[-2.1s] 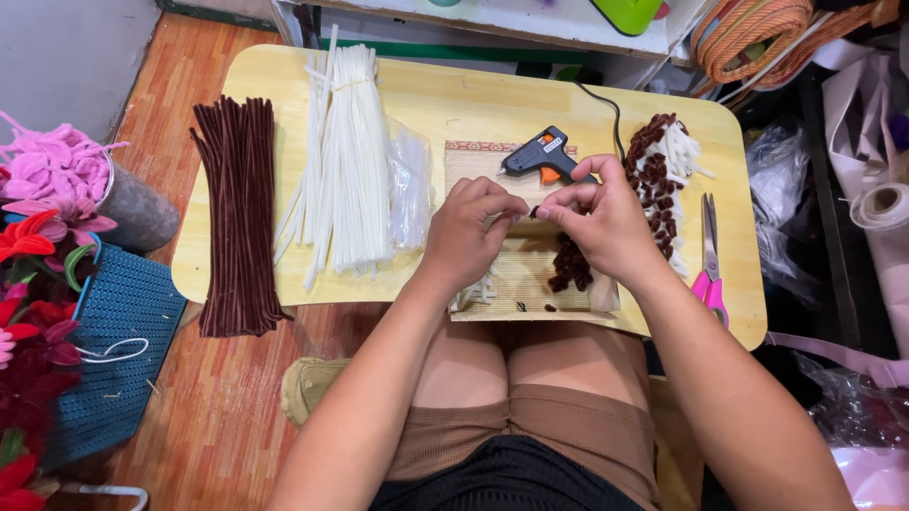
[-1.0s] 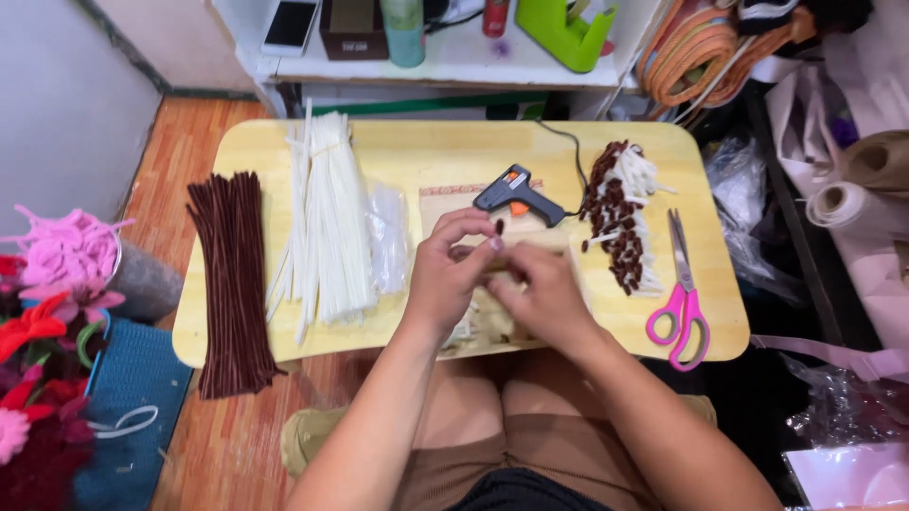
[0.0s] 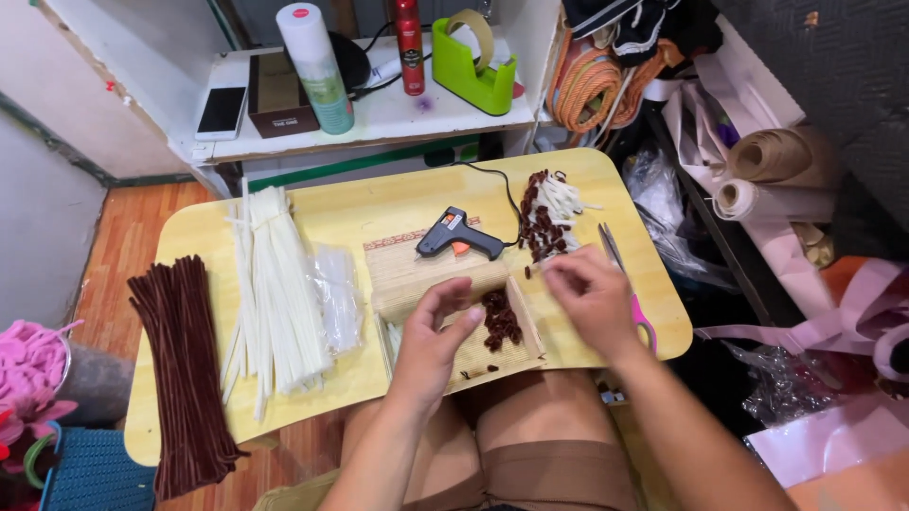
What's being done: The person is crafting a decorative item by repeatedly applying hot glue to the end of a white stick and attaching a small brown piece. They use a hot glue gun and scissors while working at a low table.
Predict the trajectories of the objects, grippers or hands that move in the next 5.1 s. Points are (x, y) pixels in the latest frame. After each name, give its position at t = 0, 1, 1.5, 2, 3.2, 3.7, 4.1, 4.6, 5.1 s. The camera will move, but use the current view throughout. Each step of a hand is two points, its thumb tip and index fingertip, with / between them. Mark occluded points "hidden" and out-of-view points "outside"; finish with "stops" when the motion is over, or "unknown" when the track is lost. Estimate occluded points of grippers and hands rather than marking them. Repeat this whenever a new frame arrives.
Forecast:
dark grey hot glue gun with orange trigger: (453, 231) (453, 231) (453, 231) (453, 231) (453, 231) (453, 231) (450, 228) (467, 209) (468, 229)
short white pipe cleaner stick: hidden hidden hidden hidden (413, 323) (424, 298) (416, 257) (410, 264) (403, 260)
left hand: (484, 312)/(468, 279) (456, 313)/(457, 303) (469, 309)/(464, 291) (520, 305)/(519, 291) (404, 319)/(405, 323) (424, 328)/(414, 290) (416, 271)/(414, 257) (410, 273)/(409, 263) (403, 271)/(400, 260)
right hand: (544, 276)/(543, 269) (629, 264)/(622, 234) (657, 245)/(663, 210) (532, 342)/(522, 280) (424, 331)/(424, 337) (429, 304)/(426, 301) (462, 250)/(471, 220) (465, 233)/(474, 209) (450, 254)/(471, 228)

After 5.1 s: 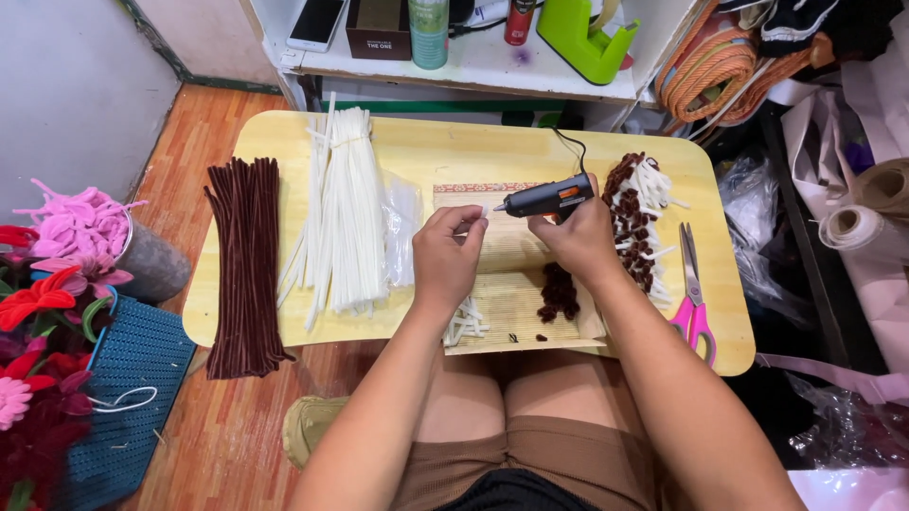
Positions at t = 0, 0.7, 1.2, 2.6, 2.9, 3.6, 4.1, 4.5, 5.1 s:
dark grey hot glue gun with orange trigger: (552, 197) (549, 197) (552, 195) (522, 189) stops
short white pipe cleaner stick: (484, 213) (490, 213) (493, 210) (505, 227) (506, 225) (521, 241) (521, 246) stops
left hand: (482, 224)/(481, 212) (484, 225)/(485, 215) (485, 226)/(487, 215) (498, 234)/(504, 226) (498, 235)/(503, 227) (507, 247)/(516, 243) stops
right hand: (532, 218)/(561, 196) (540, 222)/(562, 201) (545, 217)/(566, 195) (548, 285)/(551, 288) (536, 292)/(548, 286) (546, 251)/(562, 231) (534, 248)/(544, 228) (541, 248)/(551, 222) (540, 247)/(554, 218)

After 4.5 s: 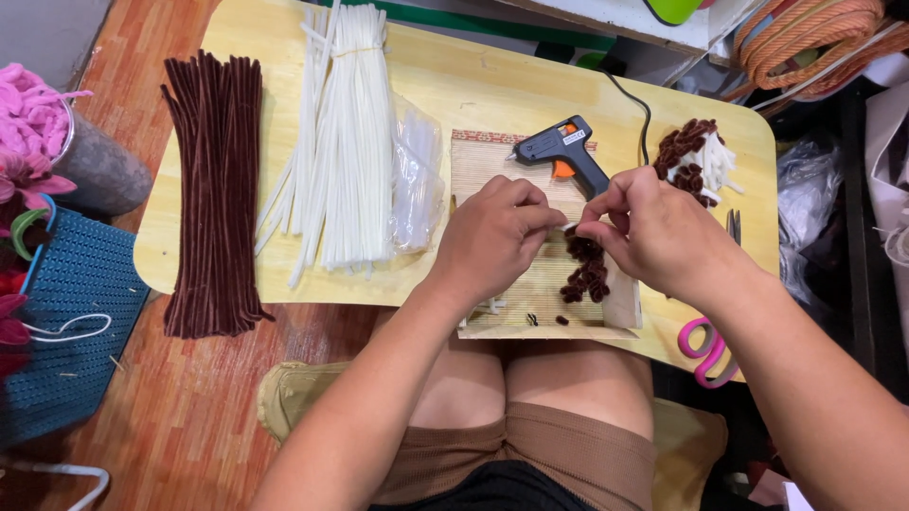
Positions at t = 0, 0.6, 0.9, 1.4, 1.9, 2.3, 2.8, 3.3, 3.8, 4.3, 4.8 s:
short white pipe cleaner stick: (567, 226) (564, 225) (561, 220) (605, 236) (740, 232) (729, 228) hidden hidden hidden hidden hidden
small brown pipe cleaner piece: (572, 231) (570, 227) (573, 219) (612, 221) (724, 228) hidden hidden hidden hidden hidden hidden
short white pipe cleaner stick: hidden hidden hidden hidden hidden hidden hidden hidden hidden (552, 227) (560, 248)
left hand: (548, 225)/(557, 225) (549, 225)/(559, 225) (550, 220)/(559, 216) (605, 240)/(606, 223) (589, 235)/(573, 179) (572, 236)/(572, 211) (558, 233)/(558, 219) (548, 230)/(549, 219) (533, 199)/(536, 190) (540, 217)/(549, 202) (555, 242)/(567, 243)
right hand: (591, 229)/(615, 201) (590, 227)/(617, 194) (587, 221)/(631, 175) (599, 236)/(604, 220) (749, 241)/(750, 230) (744, 244)/(735, 239) (598, 309)/(590, 286) (570, 282)/(578, 272) (509, 278)/(516, 267) (556, 246)/(549, 229) (558, 264)/(561, 247)

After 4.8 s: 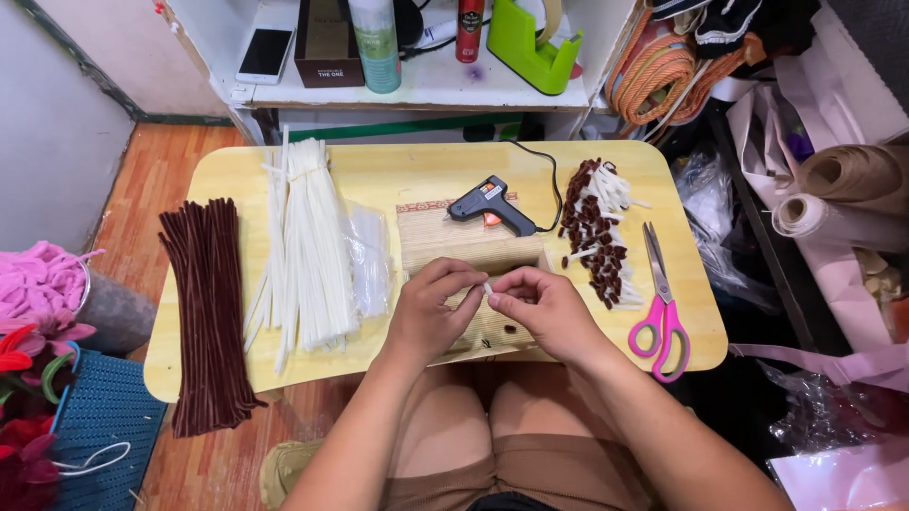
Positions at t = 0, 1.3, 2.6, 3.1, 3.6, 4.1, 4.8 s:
dark grey hot glue gun with orange trigger: (487, 202) (498, 184) (503, 216) (504, 213) (484, 192) stops
short white pipe cleaner stick: (487, 288) (450, 253) stops
small brown pipe cleaner piece: (510, 329) (510, 329) (510, 329) (510, 329) (510, 329) (510, 329) (486, 286)
left hand: (480, 284)/(487, 282) (449, 261)/(450, 250) stops
right hand: (491, 302)/(491, 287) (509, 212)/(524, 186) (498, 242)/(514, 227) (502, 240)/(515, 222) (478, 225)/(506, 203) (507, 304)/(504, 307) (500, 325)/(498, 322)

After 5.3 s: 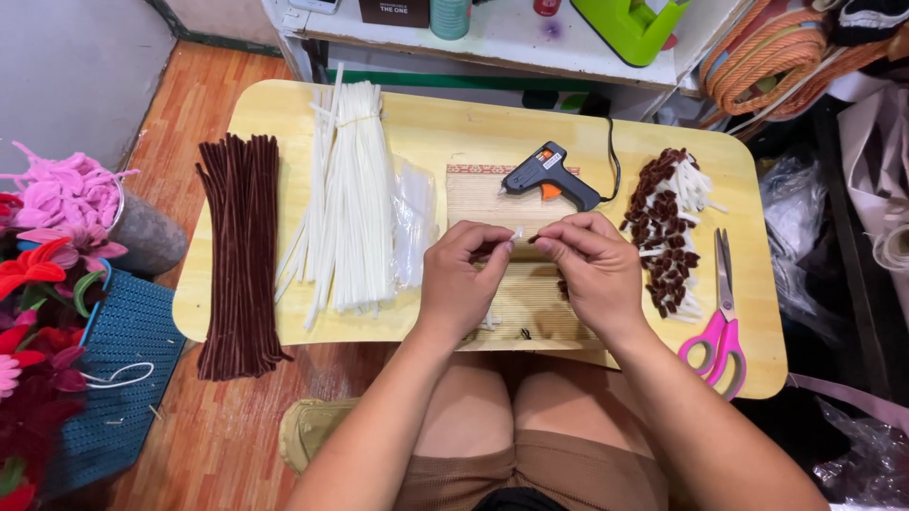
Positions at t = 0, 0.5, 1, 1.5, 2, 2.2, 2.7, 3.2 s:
short white pipe cleaner stick: (516, 236) (515, 240) (517, 242) (519, 243) (514, 242) (514, 243) (557, 249) (718, 243)
small brown pipe cleaner piece: (534, 238) (525, 239) (526, 237) (527, 239) (519, 230) (515, 229) (556, 236) (700, 233)
left hand: (507, 245)/(510, 237) (507, 246)/(513, 237) (508, 248)/(515, 240) (508, 249)/(517, 240) (510, 242)/(512, 233) (506, 243)/(508, 234) (530, 258)/(518, 215) (520, 254)/(522, 236)
right hand: (538, 241)/(541, 233) (528, 239)/(533, 229) (531, 236)/(533, 225) (529, 238)/(533, 226) (522, 252)/(531, 234) (510, 251)/(524, 231) (551, 253)/(575, 230) (729, 256)/(749, 231)

